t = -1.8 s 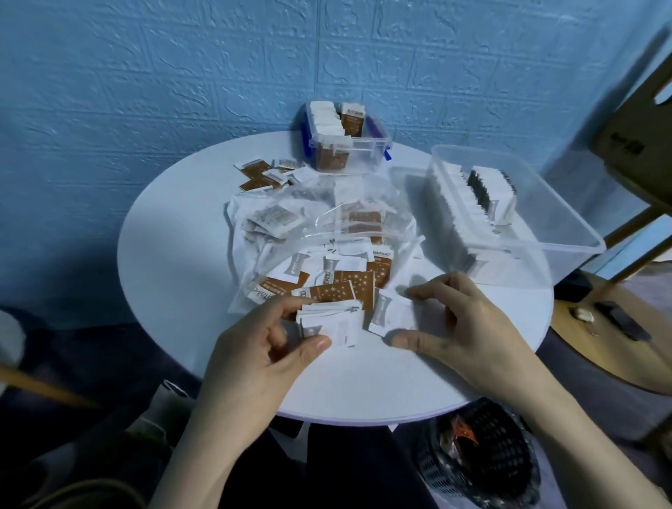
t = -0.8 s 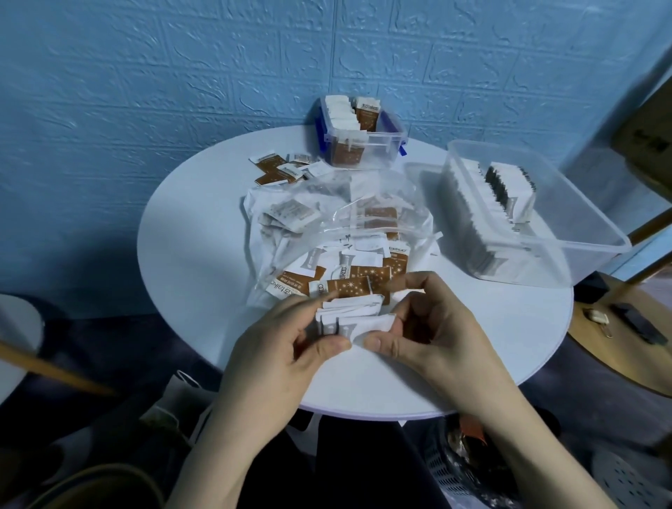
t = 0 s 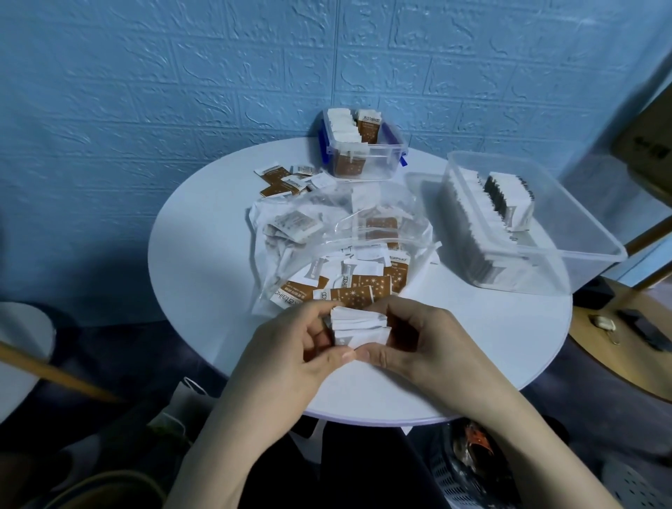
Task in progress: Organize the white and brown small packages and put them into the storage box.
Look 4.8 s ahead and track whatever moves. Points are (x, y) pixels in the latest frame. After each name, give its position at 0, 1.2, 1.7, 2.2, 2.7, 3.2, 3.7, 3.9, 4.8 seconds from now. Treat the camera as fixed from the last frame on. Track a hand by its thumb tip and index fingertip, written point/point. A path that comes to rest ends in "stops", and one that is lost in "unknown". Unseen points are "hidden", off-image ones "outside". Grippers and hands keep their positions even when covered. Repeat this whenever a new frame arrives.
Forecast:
stack of white packets: (359, 326) (572, 233) (568, 207) (573, 185) (535, 202) (532, 200) (530, 196) (527, 198) (524, 204)
left hand: (353, 350)/(344, 305) (551, 285)/(522, 248) (519, 260)/(528, 217) (534, 258)/(514, 223) (516, 261)/(514, 240) (514, 264)/(516, 238) stops
right hand: (351, 351)/(356, 325) (540, 273)/(522, 253) (531, 252)/(532, 226) (551, 213)/(551, 189) (520, 221)/(522, 197) (517, 219)/(526, 195) (509, 219)/(520, 193) (505, 229)/(508, 183) (512, 217)/(488, 187)

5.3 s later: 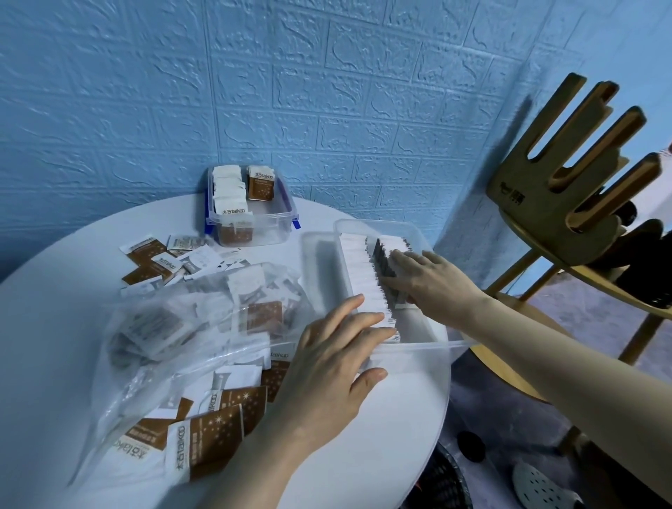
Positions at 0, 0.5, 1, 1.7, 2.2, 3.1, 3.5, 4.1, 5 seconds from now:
brown packet: (206, 443) (206, 443) (203, 443) (200, 443) (198, 471) (175, 467) (171, 459) (163, 499) (190, 426)
brown packet: (245, 403) (245, 403) (245, 403) (245, 403) (245, 403) (251, 408) (248, 443) (200, 502) (182, 440)
left hand: (384, 364)/(391, 330) (383, 365)/(391, 331) (246, 411)/(263, 386) (206, 458)/(192, 408) (185, 475)/(170, 464) (167, 472)/(150, 464) (170, 467)/(158, 442) outside/(183, 456) (184, 454)/(179, 405)
right hand: (403, 285)/(378, 274) (404, 286)/(376, 262) (406, 306)/(385, 274) (210, 461)/(219, 394) (231, 462)/(230, 458) (250, 416)/(260, 422) (247, 461)/(254, 455) (221, 488)/(191, 482) (255, 408)/(269, 340)

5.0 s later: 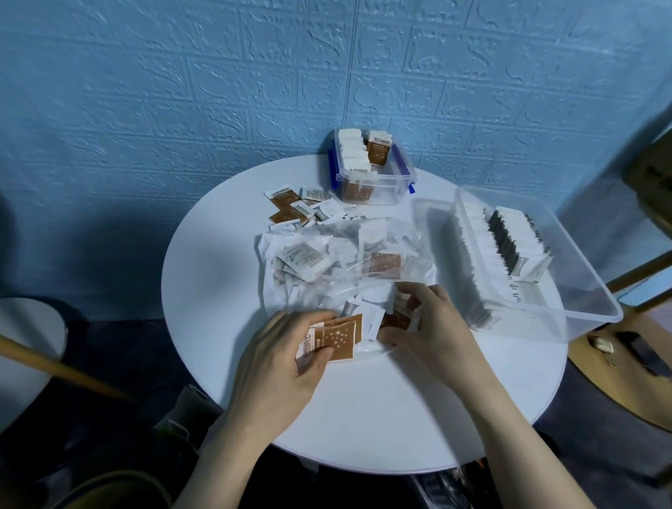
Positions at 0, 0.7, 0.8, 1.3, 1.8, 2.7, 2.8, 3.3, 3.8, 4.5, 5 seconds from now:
brown packet: (340, 331) (340, 329) (339, 330) (340, 360) (338, 379) (292, 364) (291, 366) (297, 373) (307, 361) (338, 373) (345, 385)
brown packet: (331, 341) (330, 340) (330, 341) (340, 372) hidden hidden hidden hidden hidden hidden hidden
brown packet: (398, 315) (399, 302) (406, 301) (400, 362) (356, 383) hidden hidden hidden hidden hidden hidden
brown packet: (308, 331) (308, 331) (308, 331) (308, 331) (308, 331) (303, 333) (304, 332) (319, 328) (387, 353) (345, 393) (348, 404)
left hand: (329, 353)/(336, 312) (332, 348)/(334, 311) (332, 349)/(333, 310) (334, 379)/(342, 349) (362, 409)/(347, 360) (286, 369)/(285, 351) (285, 373)/(284, 355) (297, 379)/(294, 358) (305, 369)/(302, 352) (345, 408)/(340, 363) (337, 406)/(338, 364)
right hand: (379, 334)/(393, 283) (402, 297)/(410, 301) (417, 292)/(425, 296) (406, 360)/(401, 331) (360, 383)/(362, 378) (332, 350)/(319, 344) (333, 346)/(324, 341) (329, 321)/(334, 305) (402, 358)/(405, 361) (343, 408)/(352, 346) (353, 415)/(357, 368)

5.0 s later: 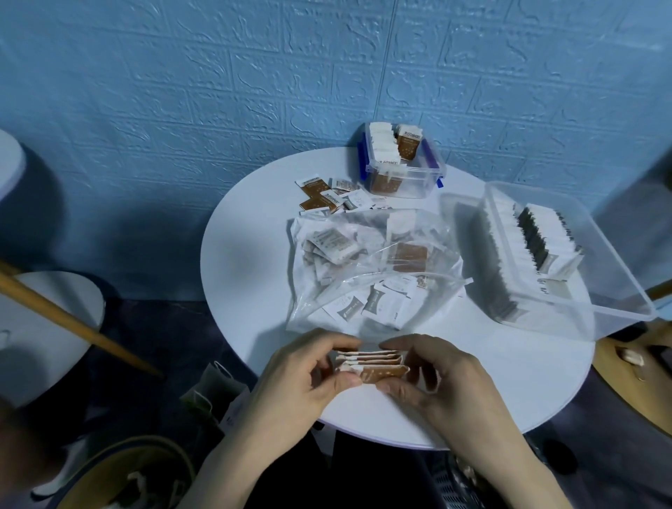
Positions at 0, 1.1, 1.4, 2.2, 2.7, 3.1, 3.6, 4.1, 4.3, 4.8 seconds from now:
brown packet: (370, 361) (374, 356) (378, 355) (432, 150) (414, 149) stops
clear plastic bag of packets: (375, 263) (375, 263) (375, 263) (375, 263) (375, 263) (375, 263) (375, 263) (360, 276) (358, 267) (351, 279)
left hand: (362, 379)/(364, 339) (371, 368)/(375, 335) (366, 375)/(364, 342) (390, 199)/(379, 163) (385, 186)/(383, 150) (384, 187)/(382, 153) (368, 169)/(365, 150) (321, 228)/(316, 228) (317, 206)/(317, 207) (285, 232)/(280, 217)
right hand: (376, 390)/(382, 345) (371, 380)/(381, 334) (377, 368)/(385, 346) (437, 163)/(436, 145) (414, 149)/(414, 137) (415, 136)/(416, 125) (398, 124)/(399, 110) (390, 268)/(396, 245) (391, 279)/(402, 238) (346, 355)/(368, 319)

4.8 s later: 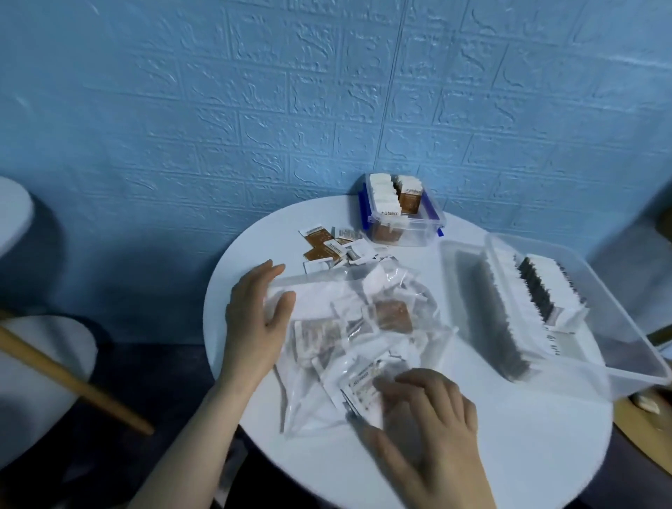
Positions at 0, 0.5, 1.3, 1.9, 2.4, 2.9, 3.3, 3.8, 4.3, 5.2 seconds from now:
clear plastic bag of packets: (359, 341) (361, 348) (350, 350) (347, 355) (331, 345) (317, 337) (316, 322) stops
brown packet: hidden hidden hidden (422, 404) (430, 421) (450, 387) (417, 432) (374, 411) (372, 412) (359, 415)
brown packet: hidden hidden hidden hidden (403, 382) (403, 382) (413, 395) (425, 413) (434, 423) (394, 419)
left hand: (291, 289)/(285, 273) (300, 319)/(306, 328) (273, 328)/(290, 314) (340, 369)/(324, 352) (296, 339)/(304, 312) (319, 369)/(317, 339) (406, 428)/(403, 408) (362, 410)/(352, 432) (356, 395)/(362, 412) (359, 399)/(365, 399)
right hand: (356, 427)/(378, 384) (336, 416)/(340, 358) (382, 417)/(372, 395) (412, 421)/(406, 365) (425, 444)/(421, 367) (447, 388)/(447, 380) (426, 443)/(424, 424) (391, 438)/(430, 402) (426, 458)/(436, 441) (401, 427)/(428, 439)

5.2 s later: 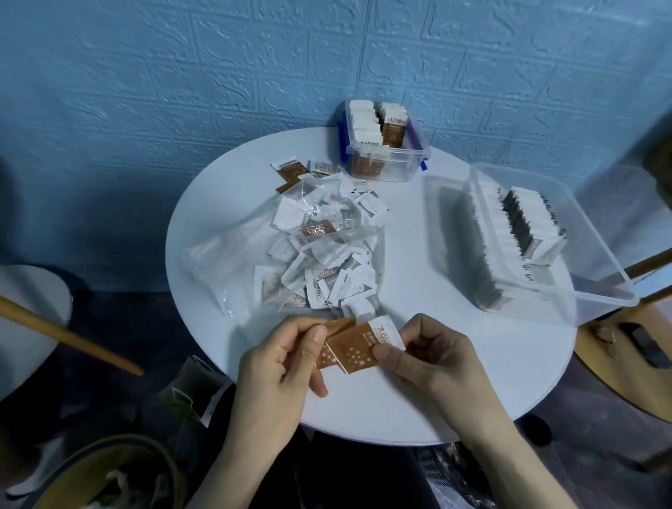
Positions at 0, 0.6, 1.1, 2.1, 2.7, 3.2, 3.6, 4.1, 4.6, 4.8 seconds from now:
brown packet: (328, 341) (264, 279) (253, 275) (277, 308) (321, 321) (324, 347) (316, 349) (322, 339) (335, 318) (345, 331)
brown packet: (363, 344) (272, 277) (260, 272) (286, 311) hidden hidden hidden hidden hidden hidden
brown packet: hidden hidden hidden hidden (365, 340) (345, 343) (318, 357) (326, 346) hidden hidden
brown packet: hidden hidden hidden hidden hidden (386, 355) (382, 335) (394, 319) (381, 322) (368, 336)
left hand: (328, 326)/(334, 326) (275, 277)/(260, 270) (257, 273)/(241, 269) (286, 319)/(279, 315) (321, 333)/(324, 327) (347, 363)/(330, 339) (333, 365)/(315, 337) (339, 348)/(325, 324) (362, 332)/(353, 315) (376, 354)/(355, 323)
right hand: (370, 352)/(396, 362) (317, 306)/(323, 264) (360, 341)/(316, 300) (347, 320)/(346, 321) (380, 314)/(373, 323) (375, 325)/(383, 329) (366, 354)/(394, 331) (418, 318)/(414, 325) (387, 346)/(387, 352) (371, 362)/(389, 342)

